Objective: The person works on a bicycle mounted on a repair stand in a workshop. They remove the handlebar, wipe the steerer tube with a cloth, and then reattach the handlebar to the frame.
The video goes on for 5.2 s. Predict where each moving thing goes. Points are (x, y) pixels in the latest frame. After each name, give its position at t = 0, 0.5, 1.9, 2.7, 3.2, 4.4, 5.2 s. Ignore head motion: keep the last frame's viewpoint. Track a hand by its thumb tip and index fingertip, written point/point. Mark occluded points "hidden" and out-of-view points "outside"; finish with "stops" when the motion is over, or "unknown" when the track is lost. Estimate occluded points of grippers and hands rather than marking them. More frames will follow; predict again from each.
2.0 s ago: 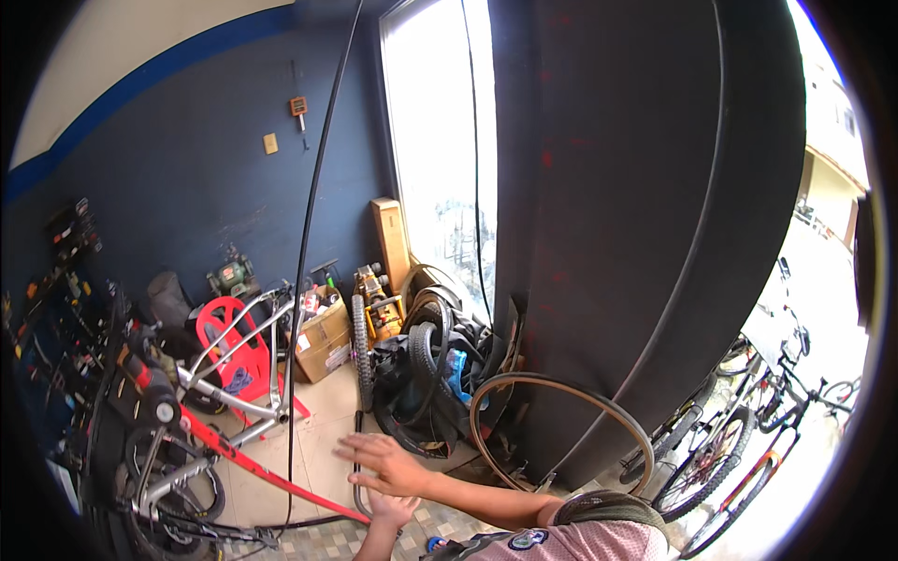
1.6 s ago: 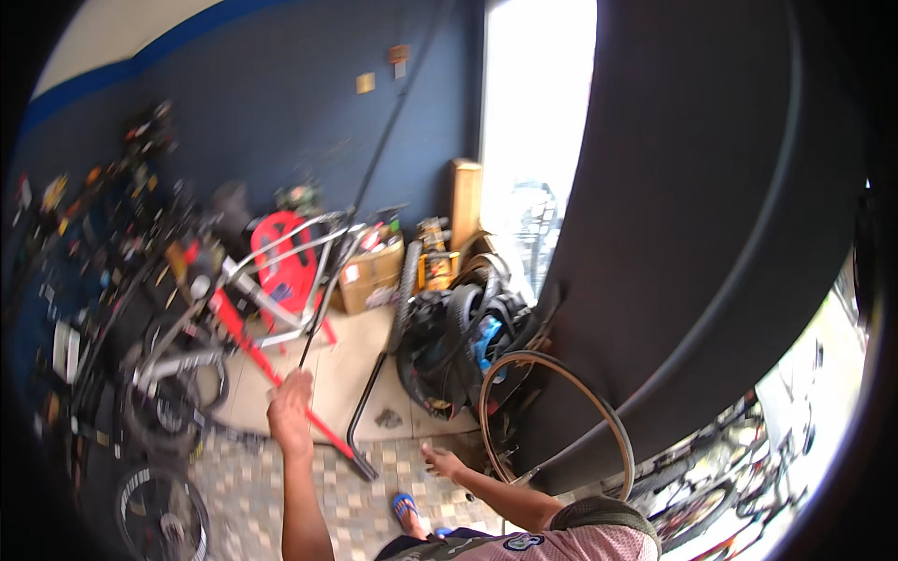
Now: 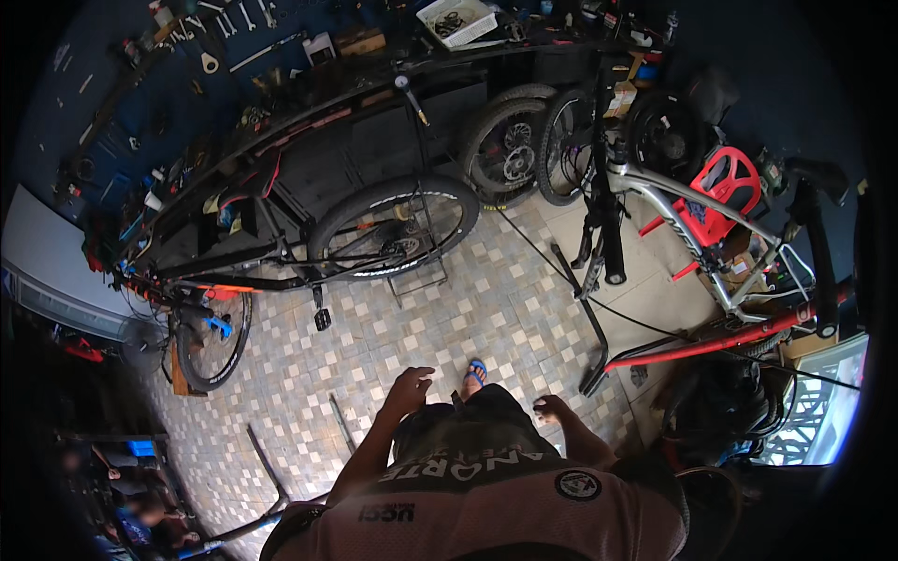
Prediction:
black air hose: (603, 306) (603, 306) (603, 306) (528, 253) (545, 304) (548, 286) (540, 245)
blue tire inflator with gauge: (407, 91) (407, 91) (393, 73) (433, 90) (397, 52) hidden hidden
air blow gun with metal nozzle: hidden hidden hidden hidden hidden (339, 70) (469, 89)
left hand: (417, 381)/(417, 372) (435, 245)/(428, 261) (408, 85)/(401, 89) (452, 125)/(455, 132) (410, 69)/(405, 76) (360, 72)/(354, 76) (477, 79)/(472, 96)
right hand: (519, 406)/(516, 402) (501, 272)/(502, 299) (502, 226)/(507, 225) (465, 154)/(462, 167) (492, 208)/(493, 218) (500, 196)/(505, 194) (483, 122)/(482, 128)

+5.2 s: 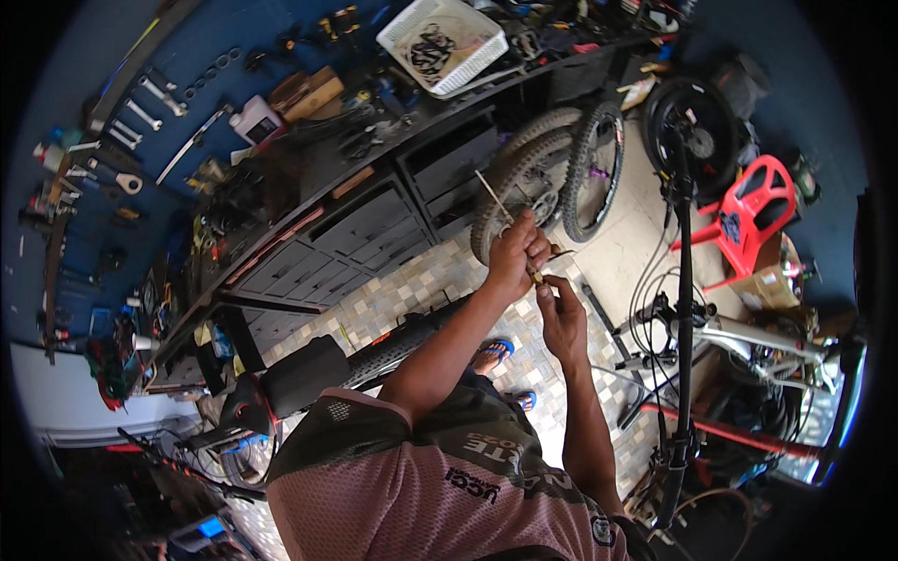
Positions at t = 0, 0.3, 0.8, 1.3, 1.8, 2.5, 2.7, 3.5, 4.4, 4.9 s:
black air hose: (603, 372) (600, 379) (600, 387) (625, 487) (697, 442) (714, 418) (712, 421) (653, 451) (725, 321) (729, 266)
air blow gun with metal nozzle: (514, 224) (515, 229) (560, 377) (619, 541) (738, 497) (727, 436) (725, 438) hidden (722, 268) (752, 214)
left hand: (525, 210)/(522, 242) (529, 221)/(527, 251) (550, 322)/(553, 318) (599, 153)/(595, 150) (645, 90)/(641, 101) (757, 170)/(747, 187) (766, 199)/(754, 215) (700, 318)/(705, 332) (723, 262)/(720, 265) (754, 222)/(748, 223)
right hand: (542, 289)/(539, 285) (538, 290)/(539, 290) (550, 385)/(562, 382) (618, 529)/(620, 533) (733, 481)/(737, 486) (712, 455)/(722, 443) (711, 449)/(716, 445) (653, 401)/(653, 404) (804, 325)/(803, 349) (763, 205)/(759, 227)

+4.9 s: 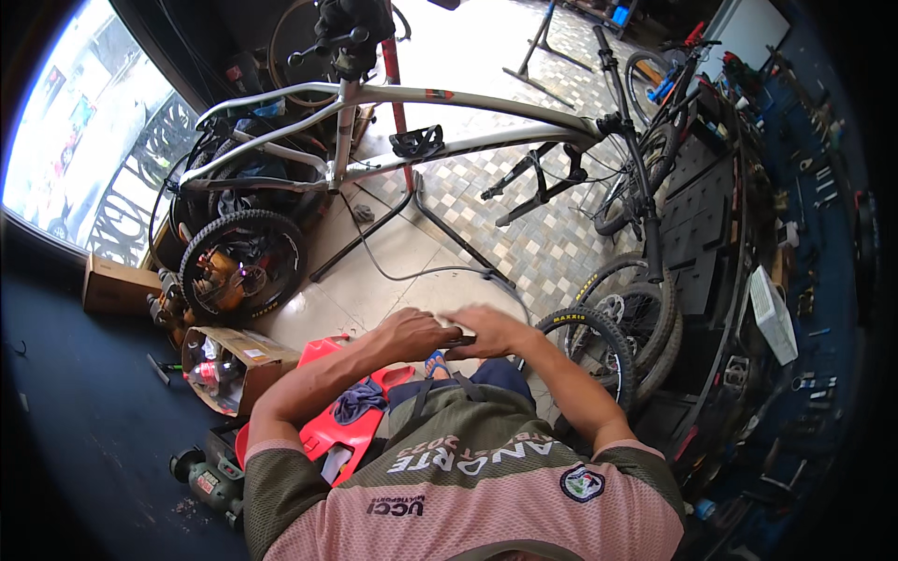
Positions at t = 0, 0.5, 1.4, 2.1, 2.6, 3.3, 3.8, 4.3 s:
black air hose: (470, 269) (462, 309) (508, 228) (500, 229) (500, 259) (501, 242) (492, 251) (461, 231)
air blow gun with metal nozzle: (457, 339) (520, 308) (577, 169) (574, 168) (570, 228) (599, 206) (551, 218) (542, 199)
left hand: (433, 341)/(445, 335) (433, 273)/(436, 237) (388, 360)/(382, 343) (394, 365)/(386, 348) (397, 370)/(390, 353) (406, 369)/(398, 351) (401, 379)/(391, 363) (412, 373)/(399, 359)
right hand: (450, 352)/(446, 320) (531, 290)/(506, 306) (571, 172)/(576, 183) (570, 169)/(574, 180) (565, 218)/(567, 231) (587, 204)/(584, 217) (546, 217)/(549, 226) (538, 192)/(534, 206)

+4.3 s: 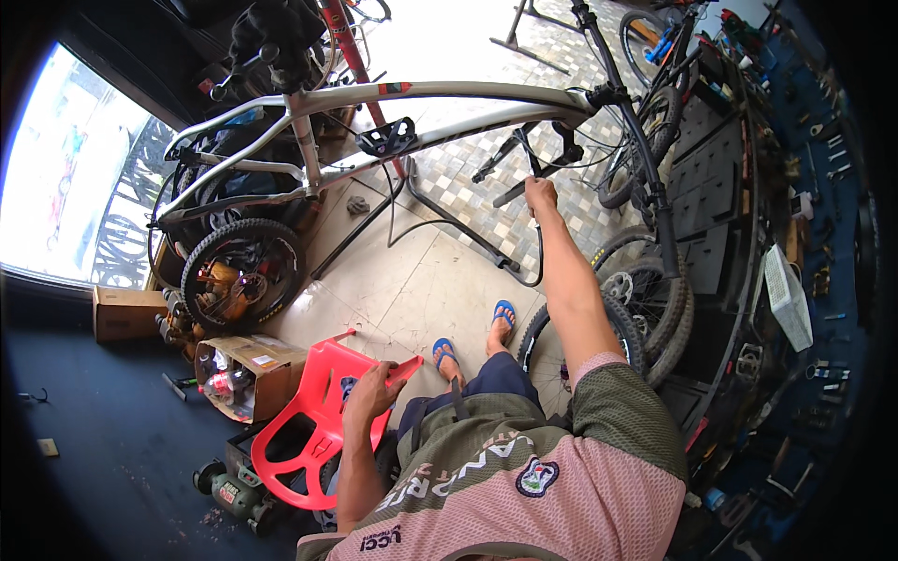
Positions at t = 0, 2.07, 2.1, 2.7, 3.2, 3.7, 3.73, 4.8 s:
black air hose: (449, 223) hidden hidden (385, 262) (347, 301) (355, 303) stops
air blow gun with metal nozzle: (535, 180) (348, 410) (348, 412) (367, 379) (387, 343) hidden hidden hidden
dark cloth: hidden hidden hidden hidden (724, 396) (752, 408) (754, 409) hidden
left hand: (405, 381)/(392, 366) (380, 387)/(377, 389) (384, 382)/(380, 383) (452, 307)/(440, 313) (416, 361)/(411, 354) (444, 354)/(439, 352) (448, 350)/(443, 348) (368, 391)/(364, 391)
right hand: (529, 174)/(526, 188) (530, 376)/(538, 369) (531, 379)/(539, 371) (617, 404)/(620, 401) (722, 414)/(729, 420) (769, 418)/(773, 410) (769, 420)/(773, 412) (519, 430)/(528, 415)

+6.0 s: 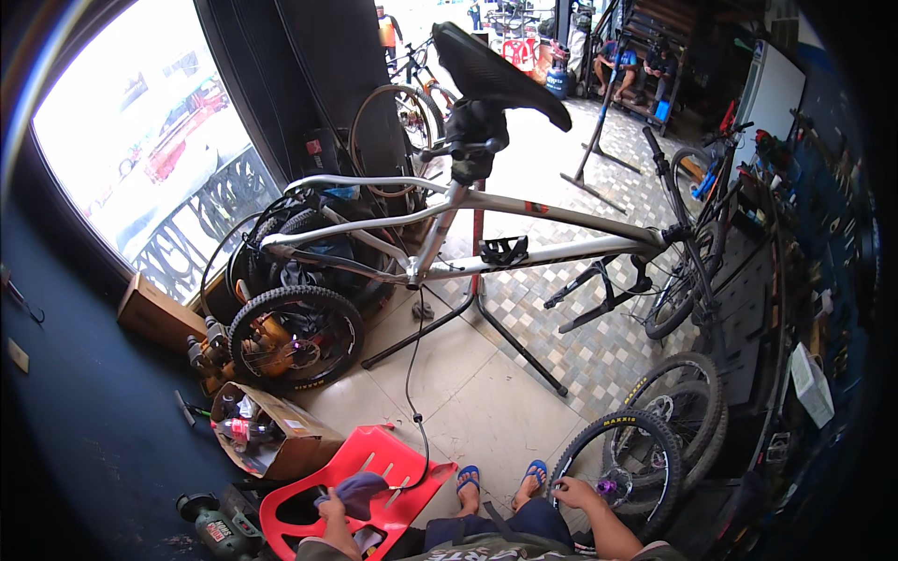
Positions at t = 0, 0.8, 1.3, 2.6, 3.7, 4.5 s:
blue-gray rag: (358, 492) (587, 447) (614, 391) (507, 389) (643, 410) (776, 509)
left hand: (332, 486)/(329, 504) (583, 423)/(582, 420) (608, 360)/(608, 359) (532, 404)/(526, 403) (633, 376)/(625, 378) (658, 424)/(642, 436)
right hand: (551, 495)/(554, 488) (588, 443)/(576, 423) (633, 406)/(626, 367) unknown

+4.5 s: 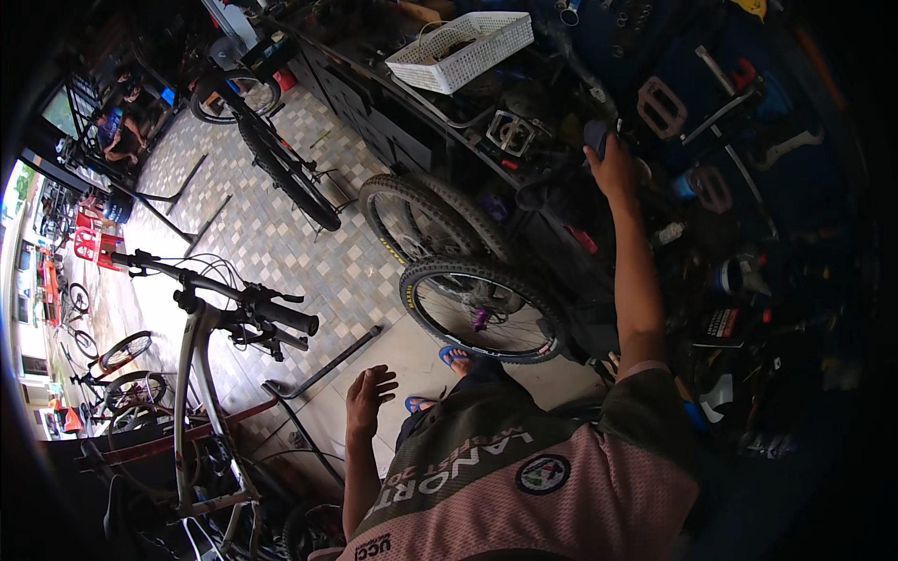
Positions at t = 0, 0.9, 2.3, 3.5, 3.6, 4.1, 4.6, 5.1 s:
blue-gray rag: (598, 137) hidden (316, 434) (282, 349) (280, 349) (275, 345) (270, 349) (270, 334)
silver bicycle frame with black handlebar: (196, 400) (196, 400) (196, 400) (223, 431) stops
left hand: (369, 370)/(386, 368) (371, 384)/(379, 381) (300, 417)/(300, 415) (255, 338)/(260, 331) (254, 337)/(256, 331) (259, 341)/(266, 338) (264, 353)/(259, 348) (250, 331)/(254, 331)
right hand: (582, 146)/(605, 130) (554, 135)/(565, 128) (324, 451)/(315, 434) (272, 316)/(259, 301) (271, 312)/(258, 298) (271, 307)/(256, 297) (276, 291)/(261, 283) (277, 300)/(261, 291)

